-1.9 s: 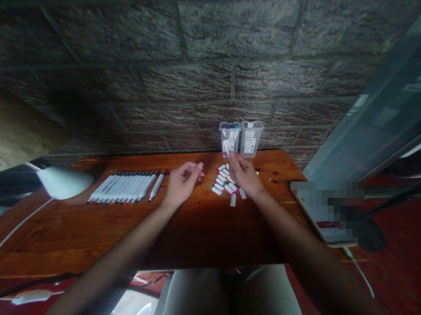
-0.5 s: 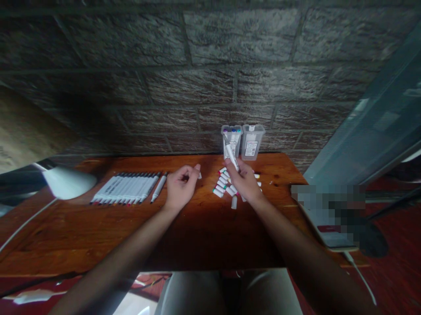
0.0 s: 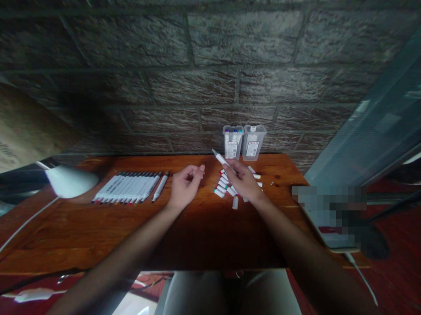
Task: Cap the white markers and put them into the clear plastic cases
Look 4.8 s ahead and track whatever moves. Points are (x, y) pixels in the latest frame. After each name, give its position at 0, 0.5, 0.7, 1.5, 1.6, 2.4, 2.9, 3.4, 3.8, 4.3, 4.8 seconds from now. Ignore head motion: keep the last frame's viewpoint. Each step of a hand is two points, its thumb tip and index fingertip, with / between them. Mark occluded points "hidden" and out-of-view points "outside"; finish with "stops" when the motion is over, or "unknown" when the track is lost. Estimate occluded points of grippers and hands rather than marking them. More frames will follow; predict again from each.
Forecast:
white marker with orange end: (223, 162) (219, 170) (220, 167) (227, 164) (229, 165) (243, 158) (244, 160) (236, 166) (231, 169) (224, 178) (217, 186)
white cap with orange end: hidden hidden hidden hidden hidden hidden (224, 167) (210, 162) (214, 163) (207, 177) (200, 186)
left hand: (204, 169)/(202, 179) (203, 169)/(201, 179) (203, 169)/(201, 178) (199, 170)/(198, 165) (202, 171)/(201, 168) (227, 178)/(225, 183) (223, 170)/(225, 166) (212, 164)/(214, 159) (214, 167)/(219, 163) (205, 153)/(219, 157) (200, 148)/(219, 162)
right hand: (225, 166)/(222, 166) (220, 171)/(218, 177) (223, 167)/(221, 179) (229, 165)/(228, 170) (230, 165)/(228, 169) (244, 156)/(241, 162) (243, 155)/(242, 156) (236, 167)/(233, 165) (233, 172)/(229, 171) (222, 181)/(219, 178) (215, 188)/(214, 187)

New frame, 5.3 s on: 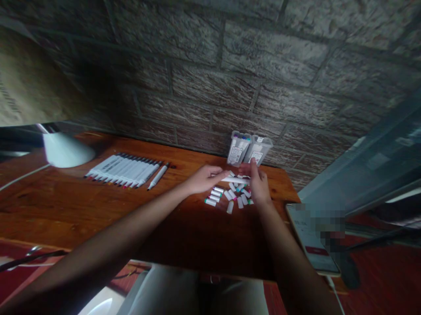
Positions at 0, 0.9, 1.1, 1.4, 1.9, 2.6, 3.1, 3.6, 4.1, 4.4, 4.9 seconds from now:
white marker with orange end: (236, 180) (238, 189) (239, 190) (238, 190) (230, 175) (227, 176) (238, 189) (240, 194) (236, 192) (233, 184) (230, 174)
white cap with orange end: (224, 179) (221, 186) (222, 190) (223, 188) (214, 175) (214, 177) (220, 186) (224, 193) (221, 190) (216, 182) (217, 182)
left hand: (230, 174)/(221, 185) (233, 194)/(233, 194) (234, 194)/(235, 195) (234, 193)/(234, 192) (226, 181)/(226, 177) (225, 180)/(224, 178) (231, 192)/(231, 191) (234, 200)/(238, 195) (232, 197)/(232, 193) (228, 188)/(230, 185) (225, 179)/(223, 180)
right hand: (251, 160)/(239, 168) (257, 158)/(244, 174) (258, 159)/(247, 177) (252, 161)/(243, 174) (249, 163)/(244, 186) (239, 169)/(241, 180) (265, 156)/(245, 168) (264, 157)/(249, 172) (257, 160)/(246, 175) (258, 159)/(247, 172) (242, 167)/(246, 183)

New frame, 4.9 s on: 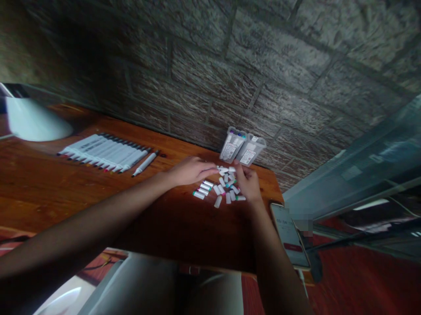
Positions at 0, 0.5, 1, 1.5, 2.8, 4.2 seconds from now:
white marker with orange end: (222, 170) (224, 176) (231, 188) (229, 190) (244, 155) (215, 162)
white cap with orange end: (208, 176) (209, 176) hidden hidden (235, 143) (210, 144)
left hand: (217, 174)/(215, 175) (219, 182)/(219, 179) (225, 192)/(226, 185) (225, 197)/(222, 190) (204, 204)/(198, 192) (208, 143)/(207, 156)
right hand: (235, 164)/(236, 180) (239, 162)/(229, 170) (258, 156)/(237, 167) (249, 159)/(235, 178) (261, 160)/(255, 171) (219, 178)/(216, 174)

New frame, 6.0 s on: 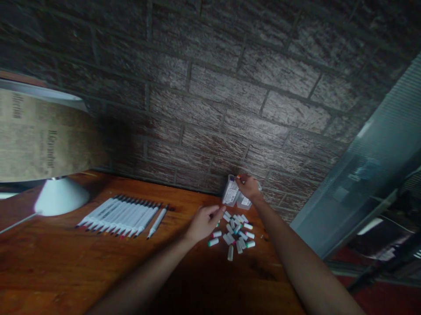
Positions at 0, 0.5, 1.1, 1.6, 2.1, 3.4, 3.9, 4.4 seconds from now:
white dual-tip marker: (163, 218) (163, 218) (155, 227) (204, 222) (215, 223) (241, 218) (246, 246) (249, 246)
left hand: (225, 210)/(217, 221) (206, 193)/(203, 193) (173, 208)/(165, 209) (204, 216)/(202, 209) (210, 217)/(210, 210) (206, 206)/(199, 213) (209, 213)/(206, 214) (211, 216)/(208, 218)
right hand: (237, 177)/(236, 180) (241, 211)/(236, 213) (242, 207)/(238, 216) (241, 209)/(238, 220) (235, 212)/(234, 224) (239, 214)/(235, 209) (242, 238)/(233, 227) (244, 243)/(235, 231)

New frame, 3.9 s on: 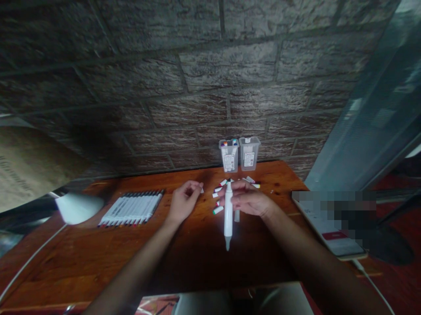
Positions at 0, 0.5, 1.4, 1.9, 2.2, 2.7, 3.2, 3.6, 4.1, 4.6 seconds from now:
white cap with purple end: (202, 190) (204, 190) (207, 190) (213, 199) (218, 206) (218, 209) (218, 206) (205, 187) stops
white dual-tip marker: (228, 213) (231, 211) (231, 197) (229, 184) (229, 183) (227, 183) (230, 183) (216, 205) (215, 205) (214, 209)
left hand: (203, 186)/(202, 188) (206, 189)/(205, 191) (212, 195)/(212, 188) (213, 199)/(213, 184) (218, 206)/(219, 190) (219, 210)/(221, 188) (218, 206)/(221, 189) (205, 189)/(205, 181) (203, 188)/(201, 180) (202, 189)/(201, 179)
right hand: (231, 203)/(221, 194) (232, 208)/(221, 198) (231, 178)/(218, 176) (235, 167)/(228, 165) (235, 168)/(228, 165) (234, 170)/(226, 165) (233, 169)/(227, 167) (215, 205)/(210, 200) (213, 198)/(206, 201) (213, 201)/(202, 203)

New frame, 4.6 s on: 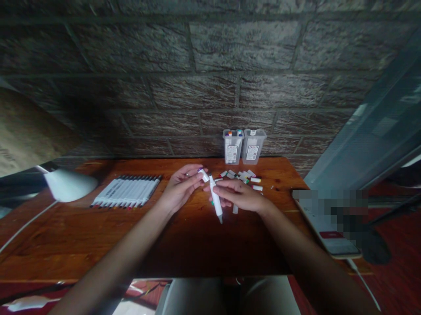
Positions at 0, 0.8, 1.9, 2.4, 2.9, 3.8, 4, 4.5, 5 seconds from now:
right hand: (213, 190)/(201, 191) (211, 197)/(202, 197) (209, 200)/(207, 204) (210, 199)/(207, 204) (208, 196)/(206, 203) (208, 193)/(210, 201) (210, 190)/(211, 198) (211, 187)/(213, 198) (215, 180)/(216, 188)

